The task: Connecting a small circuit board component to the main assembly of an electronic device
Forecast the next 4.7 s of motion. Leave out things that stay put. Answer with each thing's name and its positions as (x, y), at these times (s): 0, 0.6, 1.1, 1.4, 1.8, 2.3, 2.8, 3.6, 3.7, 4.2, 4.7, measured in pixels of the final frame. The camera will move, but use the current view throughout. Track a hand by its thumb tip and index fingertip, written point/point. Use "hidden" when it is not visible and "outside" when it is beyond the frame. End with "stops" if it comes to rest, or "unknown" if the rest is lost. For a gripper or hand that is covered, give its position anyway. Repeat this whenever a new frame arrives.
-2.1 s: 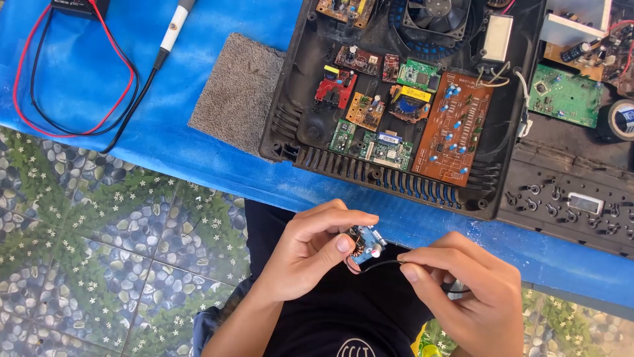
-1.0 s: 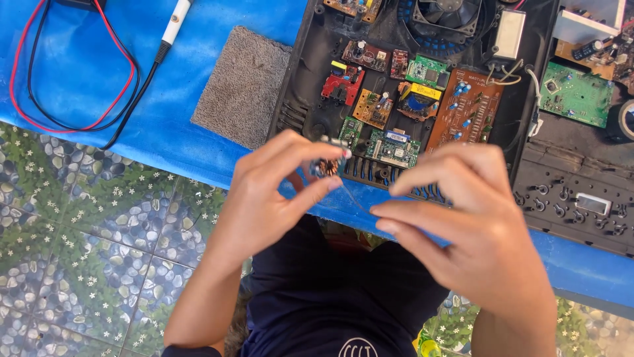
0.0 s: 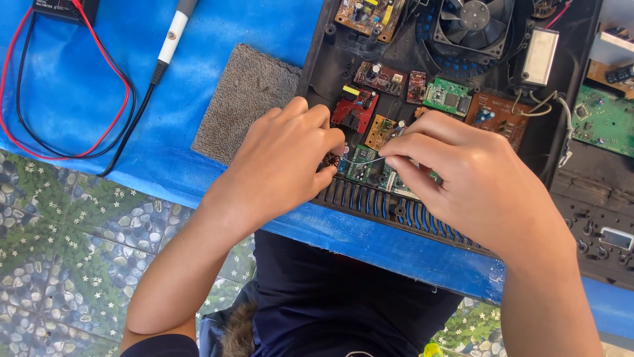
left hand: (333, 170)/(334, 150) (330, 160)/(324, 156) (315, 149)/(320, 163) (317, 158)/(324, 162) (311, 165)/(341, 151) (318, 165)/(335, 169) (309, 175)/(338, 168) (313, 170)/(334, 171) (311, 170)/(333, 173) (317, 167)/(333, 172) (350, 209)/(344, 150)
right hand: (395, 158)/(384, 155) (379, 156)/(375, 156) (379, 154)/(374, 152) (374, 157)/(369, 157) (373, 168)/(366, 167) (386, 170)/(382, 170) (384, 178)/(387, 177) (375, 198)/(373, 179) (386, 193)/(384, 181) (390, 183)/(390, 183) (399, 200)/(390, 159)

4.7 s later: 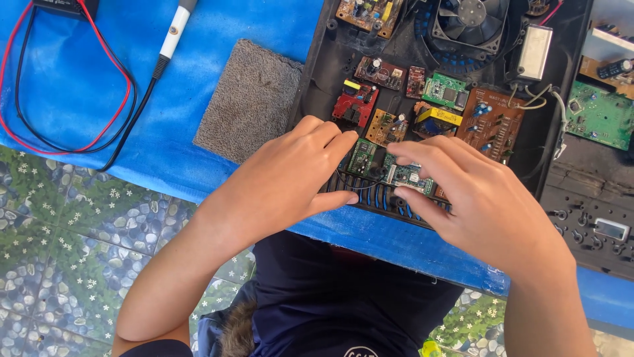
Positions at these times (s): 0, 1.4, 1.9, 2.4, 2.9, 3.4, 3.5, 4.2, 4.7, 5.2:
left hand: (353, 202)/(347, 144) (365, 222)/(364, 156) (366, 219)/(355, 163) (367, 222)/(348, 173) (364, 218)/(353, 170) (364, 219)/(353, 169) (365, 218)/(353, 167) (368, 210)/(351, 183) (368, 211)/(350, 182) (367, 209)/(353, 176)
right hand: (402, 191)/(393, 151) (399, 153)/(398, 153) (382, 146)/(375, 145) (379, 161)/(373, 160) (373, 165)/(367, 164) (376, 163)/(373, 165) (376, 158)/(376, 163) (377, 155)/(385, 166) (377, 151)/(386, 165) (375, 157)/(379, 167)

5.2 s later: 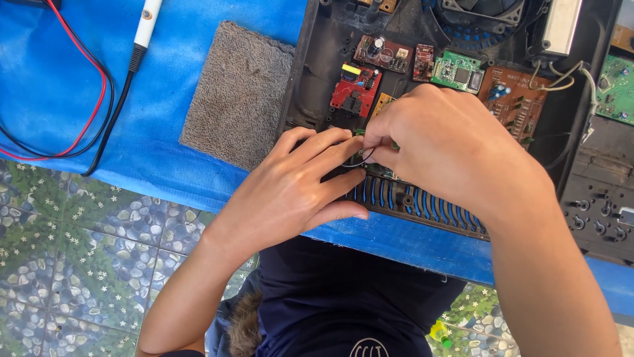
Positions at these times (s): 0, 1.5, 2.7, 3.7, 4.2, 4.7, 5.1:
left hand: (369, 214)/(353, 177) (377, 218)/(340, 180) (376, 219)/(345, 177) (378, 220)/(345, 179) (378, 220)/(341, 180) (379, 217)/(344, 174) (379, 219)/(341, 174)
right hand: (378, 154)/(382, 163) (392, 147)/(397, 159) (387, 151)/(388, 166) (392, 148)/(397, 154) (388, 158)/(411, 174) (398, 148)/(411, 165) (403, 141)/(411, 156)

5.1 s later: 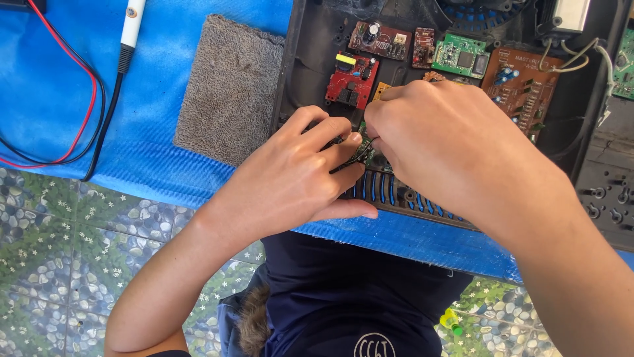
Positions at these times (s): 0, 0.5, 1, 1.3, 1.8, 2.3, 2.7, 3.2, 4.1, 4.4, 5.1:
small blue circuit board with copper coil and black wire: hidden hidden hidden hidden hidden (338, 142) (336, 141) (335, 142) (326, 146) (328, 144) (333, 142)
left hand: (379, 214)/(339, 168) (378, 215)/(338, 171) (376, 216)/(345, 170) (376, 215)/(346, 173) (381, 214)/(350, 168) (379, 217)/(352, 165) (378, 216)/(349, 168) (375, 217)/(344, 172) (375, 218)/(350, 176) (378, 218)/(348, 177) (376, 217)/(344, 174)
right hand: (403, 131)/(412, 147) (413, 129)/(414, 152) (393, 123)/(389, 144) (410, 131)/(406, 149) (406, 137)/(426, 148) (398, 131)/(423, 145) (381, 139)/(414, 140) (383, 140)/(406, 138) (368, 125)/(374, 145) (369, 128)/(373, 147) (409, 134)/(406, 143)

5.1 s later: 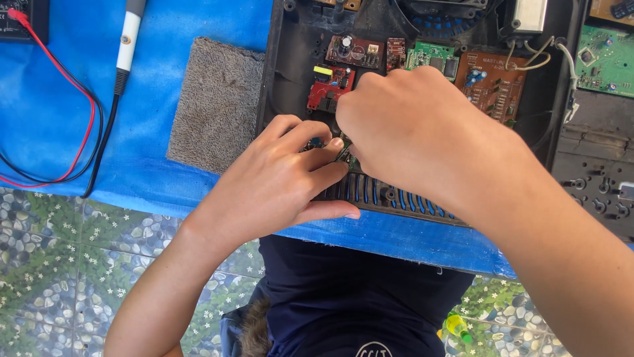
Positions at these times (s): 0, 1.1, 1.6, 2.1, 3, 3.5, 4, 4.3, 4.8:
right hand: (386, 134)/(384, 142) (379, 133)/(378, 139) (380, 131)/(388, 147) (366, 124)/(370, 145) (360, 142)/(374, 145) (356, 145)/(370, 146) (343, 134)/(352, 150) (349, 136)/(356, 155) (373, 140)/(378, 151)

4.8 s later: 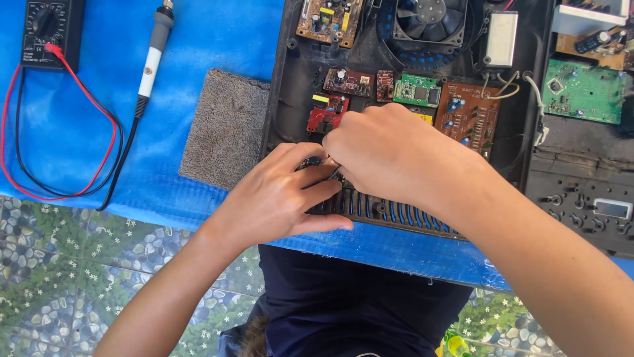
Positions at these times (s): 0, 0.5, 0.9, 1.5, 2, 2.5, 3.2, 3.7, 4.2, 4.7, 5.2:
left hand: (352, 224)/(325, 191) (353, 225)/(327, 187) (353, 234)/(327, 185) (355, 240)/(321, 192) (351, 251)/(331, 185) (298, 177)/(309, 154) (315, 177)/(307, 170) (300, 183)/(312, 162) (325, 163)/(340, 165) (316, 170)/(334, 168) (326, 160)/(334, 164)
right hand: (363, 157)/(368, 167) (354, 153)/(361, 158) (362, 147)/(376, 153) (345, 154)/(353, 156) (357, 158)/(366, 162) (362, 158)/(358, 152) (357, 153)/(340, 155) (397, 155)/(378, 144) (367, 147)/(368, 160) (354, 156)/(370, 162) (354, 154)/(368, 164)

